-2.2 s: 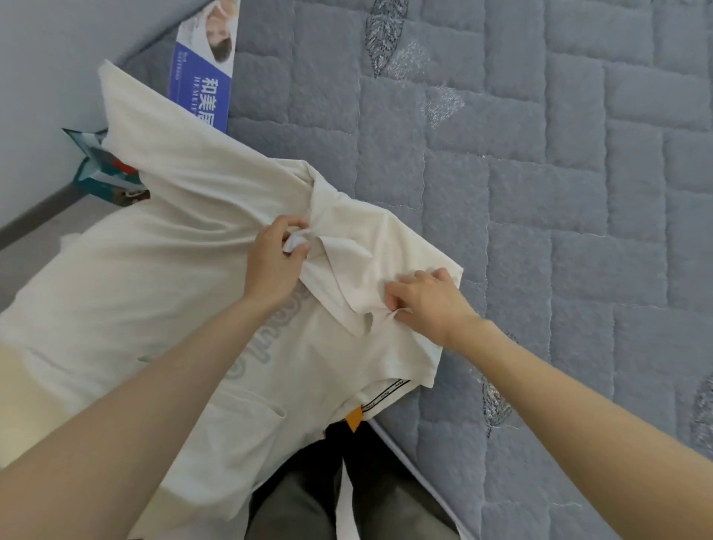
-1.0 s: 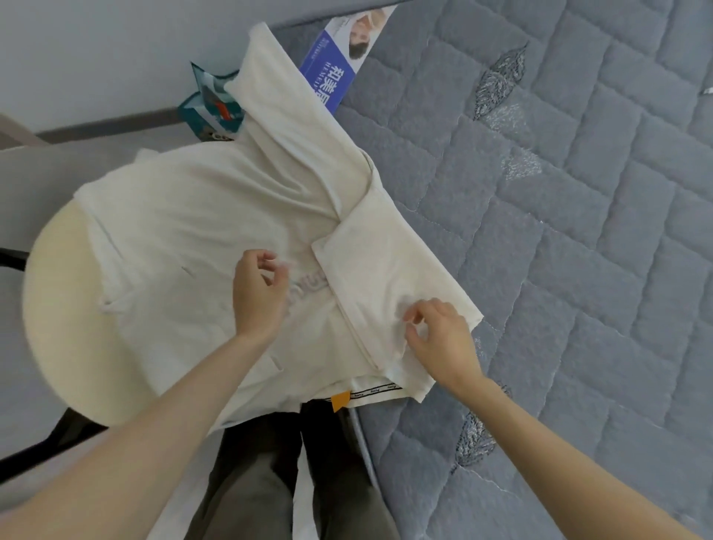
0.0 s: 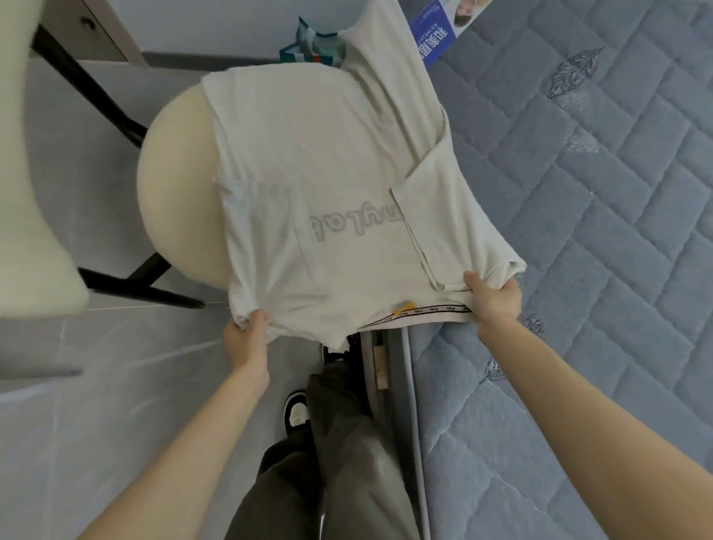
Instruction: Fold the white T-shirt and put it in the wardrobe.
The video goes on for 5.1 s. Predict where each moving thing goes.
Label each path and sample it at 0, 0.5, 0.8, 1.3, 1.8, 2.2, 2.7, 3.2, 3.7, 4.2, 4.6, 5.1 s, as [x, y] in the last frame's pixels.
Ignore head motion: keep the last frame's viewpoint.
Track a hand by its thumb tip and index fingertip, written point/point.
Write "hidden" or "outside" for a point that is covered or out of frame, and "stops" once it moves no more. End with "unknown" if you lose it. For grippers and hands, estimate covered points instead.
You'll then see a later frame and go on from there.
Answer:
white printed T-shirt: [351, 206] [325, 205] [315, 151] [327, 158] [328, 150] [330, 144] [327, 204] [408, 4] outside outside [462, 176] [456, 171]
left hand: [260, 316]/[258, 314] [239, 314]/[237, 308] [207, 199]/[218, 191] [311, 254]/[281, 206] [303, 192]/[282, 154] [256, 247]/[279, 203] [234, 294]/[246, 301] outside unknown
right hand: [469, 272]/[485, 273] [449, 269]/[471, 236] [418, 142]/[442, 122] [410, 240]/[407, 184] [435, 225]/[400, 176] [449, 211]/[421, 187] [503, 261]/[477, 262] outside unknown

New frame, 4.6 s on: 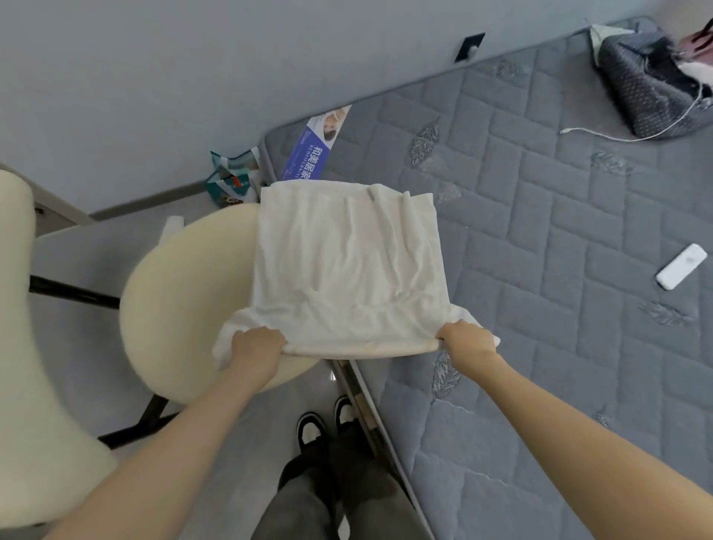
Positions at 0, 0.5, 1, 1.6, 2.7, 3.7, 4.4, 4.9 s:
white printed T-shirt: [351, 278] [344, 280] [345, 254] [343, 259] [349, 265] [354, 270] [330, 237] [368, 126]
left hand: [276, 340]/[280, 340] [245, 288]/[250, 287] [248, 214]/[253, 210] [331, 253]/[329, 228] [357, 245]/[344, 227] [363, 231]/[339, 191] [285, 191]/[282, 179] [295, 149]/[304, 135]
right hand: [461, 344]/[444, 337] [452, 318]/[440, 310] [440, 229]/[429, 216] [374, 254]/[379, 231] [439, 274]/[430, 273] [431, 252]/[442, 247] [387, 204]/[393, 208] [439, 160]/[430, 149]

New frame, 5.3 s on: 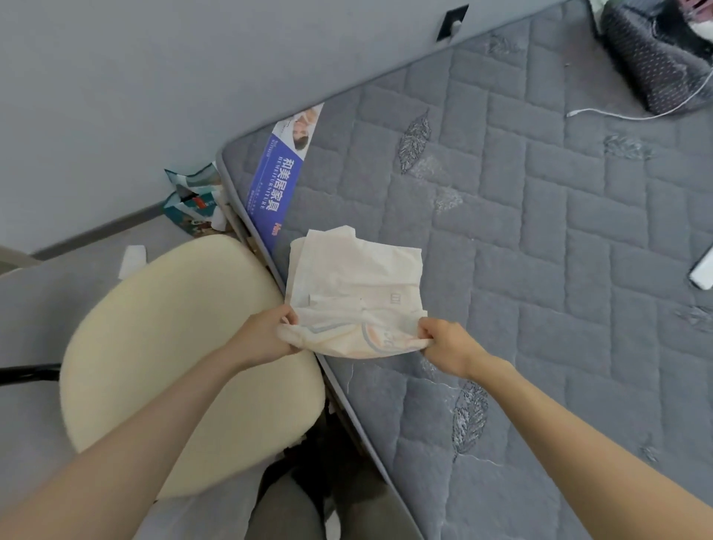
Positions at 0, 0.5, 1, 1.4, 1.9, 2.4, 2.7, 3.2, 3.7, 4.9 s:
white printed T-shirt: [356, 298] [357, 277] [362, 266] [354, 270] [353, 273] [350, 281] [339, 327] [314, 461] outside hidden
left hand: [304, 346]/[296, 332] [305, 259]/[287, 257] [301, 255]/[299, 262] [333, 256]/[338, 229] [345, 256]/[325, 230] [327, 261]/[298, 234] [298, 309]/[268, 283] [244, 471]/[201, 433] outside unknown
right hand: [429, 343]/[428, 343] [421, 269]/[441, 271] [419, 269]/[419, 275] [389, 265]/[393, 237] [373, 264]/[393, 241] [373, 265]/[401, 241] [366, 302]/[389, 271] [343, 445]/[363, 386] outside unknown

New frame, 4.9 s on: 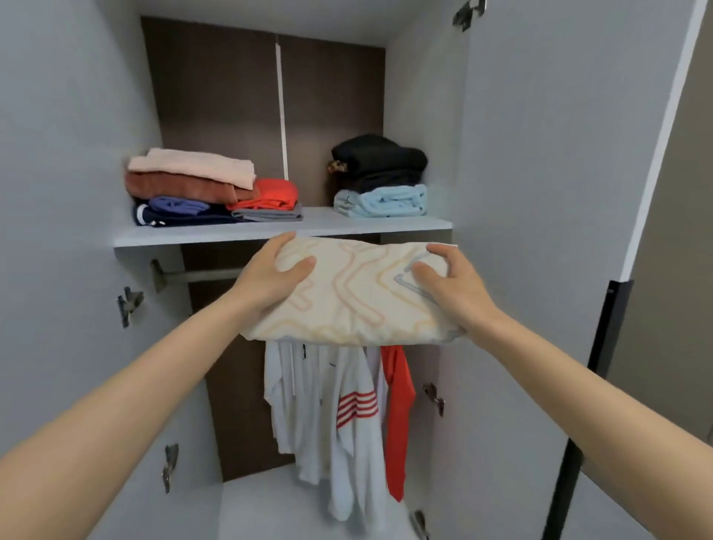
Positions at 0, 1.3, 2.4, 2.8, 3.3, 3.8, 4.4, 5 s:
white printed T-shirt: [354, 292] [197, 150] [204, 158] stops
left hand: [312, 253]/[295, 227] [158, 124]/[151, 115] [189, 134]/[193, 137] [236, 146]/[234, 133] [288, 190]/[287, 176] [327, 306]/[333, 286] outside unknown
right hand: [418, 261]/[424, 242] [233, 138]/[239, 131] [232, 143]/[228, 136] [280, 164]/[274, 159] [341, 202]/[332, 197] [397, 322]/[387, 313] outside unknown

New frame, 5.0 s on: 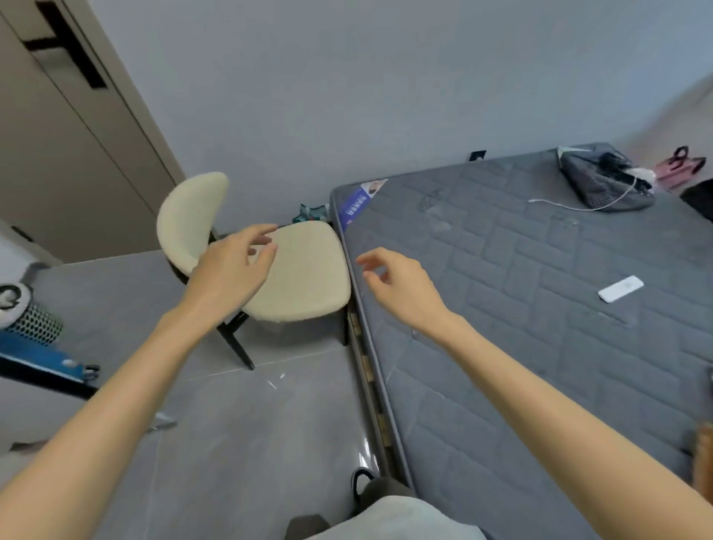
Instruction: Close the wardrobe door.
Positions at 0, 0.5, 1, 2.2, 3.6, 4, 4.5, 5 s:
white wardrobe door with black handle: [50, 406] [50, 406] [50, 406] outside hidden hidden outside outside
left hand: [273, 241]/[277, 224] [70, 343]/[73, 316] outside outside unknown
right hand: [368, 273]/[356, 262] [222, 306]/[207, 299] outside outside unknown

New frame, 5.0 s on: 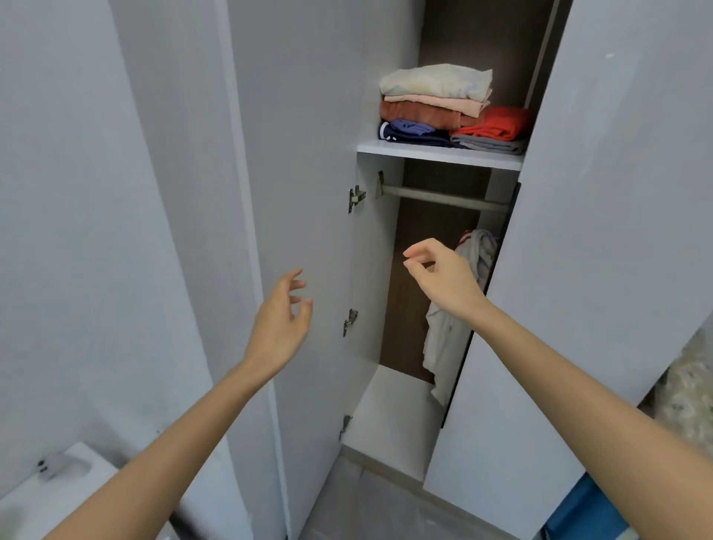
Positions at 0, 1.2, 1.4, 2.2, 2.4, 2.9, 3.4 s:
plain white wardrobe door: [301, 223] [292, 231] [316, 229] [422, 187] [422, 181] [420, 178] [421, 173]
left hand: [307, 296]/[302, 267] [275, 278]/[279, 256] [308, 285]/[310, 256] [478, 260]/[456, 194] [488, 253]/[465, 191] [492, 241]/[469, 188] [477, 209]/[460, 179]
right hand: [408, 259]/[404, 252] [253, 186]/[288, 137] [296, 191]/[315, 145] [497, 187]/[534, 167] [507, 182]/[536, 169] [513, 179]/[532, 175] [509, 184]/[520, 179]

